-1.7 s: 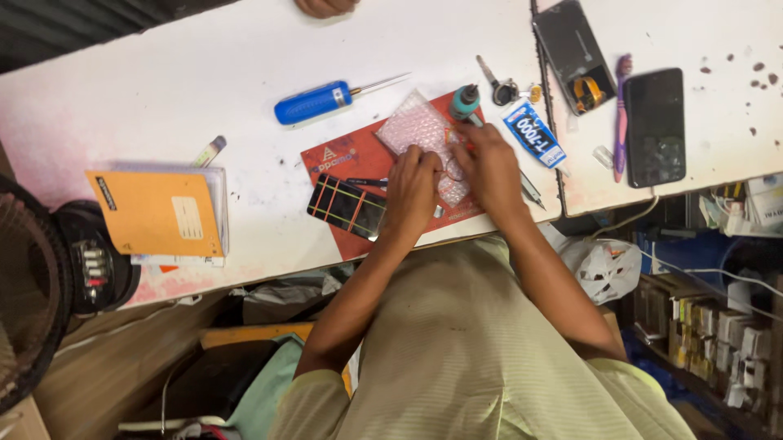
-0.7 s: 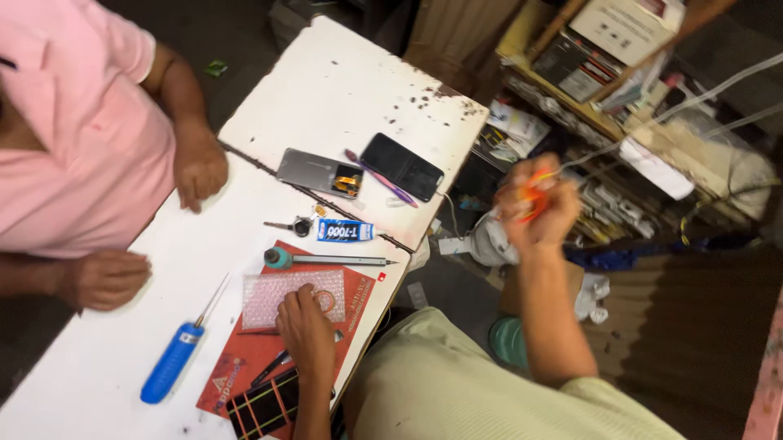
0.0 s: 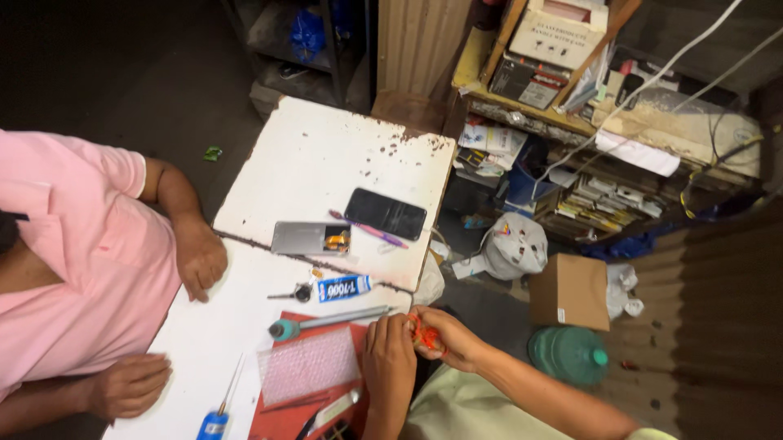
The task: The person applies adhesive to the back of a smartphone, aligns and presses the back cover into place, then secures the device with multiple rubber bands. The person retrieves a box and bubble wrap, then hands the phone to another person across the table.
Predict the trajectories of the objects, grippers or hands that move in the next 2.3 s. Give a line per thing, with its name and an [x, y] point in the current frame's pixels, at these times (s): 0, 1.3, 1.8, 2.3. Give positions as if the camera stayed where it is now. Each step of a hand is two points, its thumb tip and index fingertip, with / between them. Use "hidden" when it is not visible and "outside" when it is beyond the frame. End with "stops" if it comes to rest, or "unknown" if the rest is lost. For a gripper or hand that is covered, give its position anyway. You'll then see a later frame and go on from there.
bunch of orange rubber bands: [425, 334] outside hidden hidden
left hand: [406, 324]/[405, 323] [476, 197]/[474, 194] [438, 243]/[436, 238] [436, 369]/[440, 378]
right hand: [421, 318]/[412, 325] outside unknown

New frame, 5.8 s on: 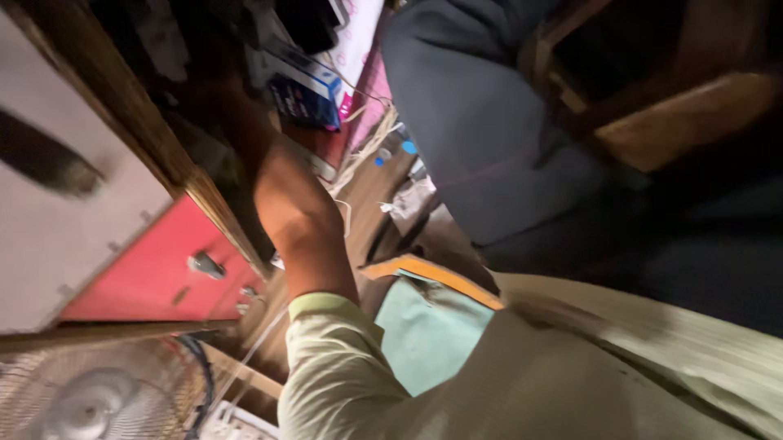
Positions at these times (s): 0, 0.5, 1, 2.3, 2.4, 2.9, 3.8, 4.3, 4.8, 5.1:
small white cardboard box: hidden hidden hidden [618, 377] [610, 391] [612, 348] outside [568, 329] [595, 339] [595, 339]

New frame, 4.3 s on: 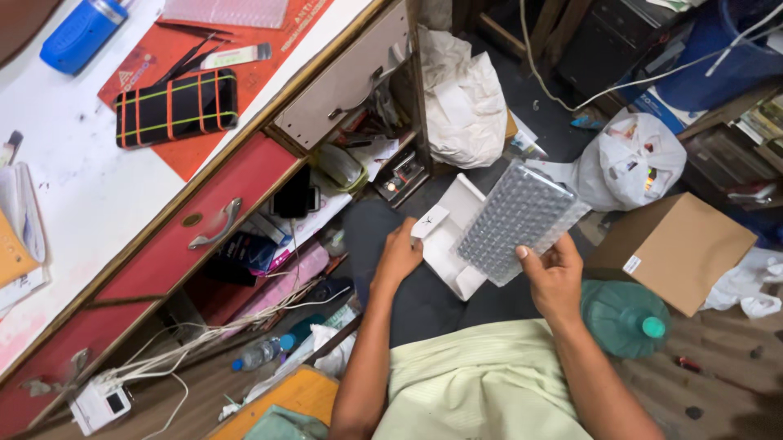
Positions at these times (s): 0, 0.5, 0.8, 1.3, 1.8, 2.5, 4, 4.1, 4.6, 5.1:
clear bubble wrap sleeve: [519, 222] [507, 219] [486, 223] [459, 244] [433, 254] [378, 302] [328, 338] [326, 338] [314, 347] [322, 342]
thin black phone screen panel: [519, 222] [507, 219] [486, 223] [468, 238] [492, 230] [456, 132] outside outside outside outside
left hand: [434, 225]/[432, 200] [437, 191]/[443, 157] [521, 252]/[454, 178] [475, 269]/[442, 207] [449, 282]/[410, 220] [349, 265]/[389, 240] [297, 287]/[346, 264] [295, 288]/[344, 263] [280, 294]/[330, 260] [290, 290]/[341, 256]
right hand: [510, 230]/[524, 199] [495, 228]/[507, 198] [477, 240]/[493, 221] [494, 250]/[494, 231] [519, 224]/[515, 217] [501, 179]/[497, 133] outside outside outside outside

